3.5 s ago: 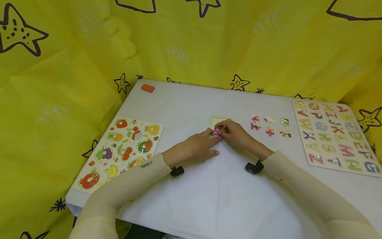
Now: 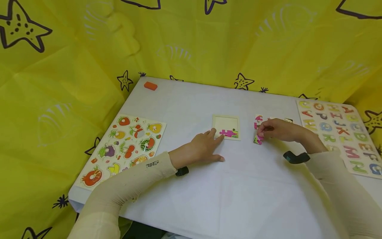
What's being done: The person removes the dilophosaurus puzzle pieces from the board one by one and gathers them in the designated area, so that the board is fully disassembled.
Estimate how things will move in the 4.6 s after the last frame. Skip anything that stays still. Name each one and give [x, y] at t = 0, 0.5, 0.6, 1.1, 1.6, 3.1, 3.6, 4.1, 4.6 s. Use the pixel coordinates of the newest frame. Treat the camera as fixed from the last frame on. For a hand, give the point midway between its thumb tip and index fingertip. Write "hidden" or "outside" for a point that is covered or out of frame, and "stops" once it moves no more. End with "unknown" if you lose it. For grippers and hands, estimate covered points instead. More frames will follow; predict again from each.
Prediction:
mostly pink edge jigsaw piece: [227, 133] [227, 133] [227, 133] [227, 133] [227, 133] [226, 132] [227, 133] [231, 132] [263, 128]
right hand: [263, 135] [260, 133] [261, 133] [260, 137] [253, 130] [230, 133] [231, 132] [237, 131] [270, 130]

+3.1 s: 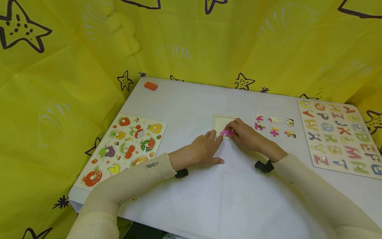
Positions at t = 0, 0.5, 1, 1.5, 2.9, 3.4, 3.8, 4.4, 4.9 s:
mostly pink edge jigsaw piece: [227, 133] [227, 134] [232, 133] [264, 129] [274, 142] [274, 141] [275, 141] stops
right hand: [230, 133] [232, 132] [237, 132] [270, 130] [281, 140] [278, 139] [261, 133] [237, 132] [237, 133]

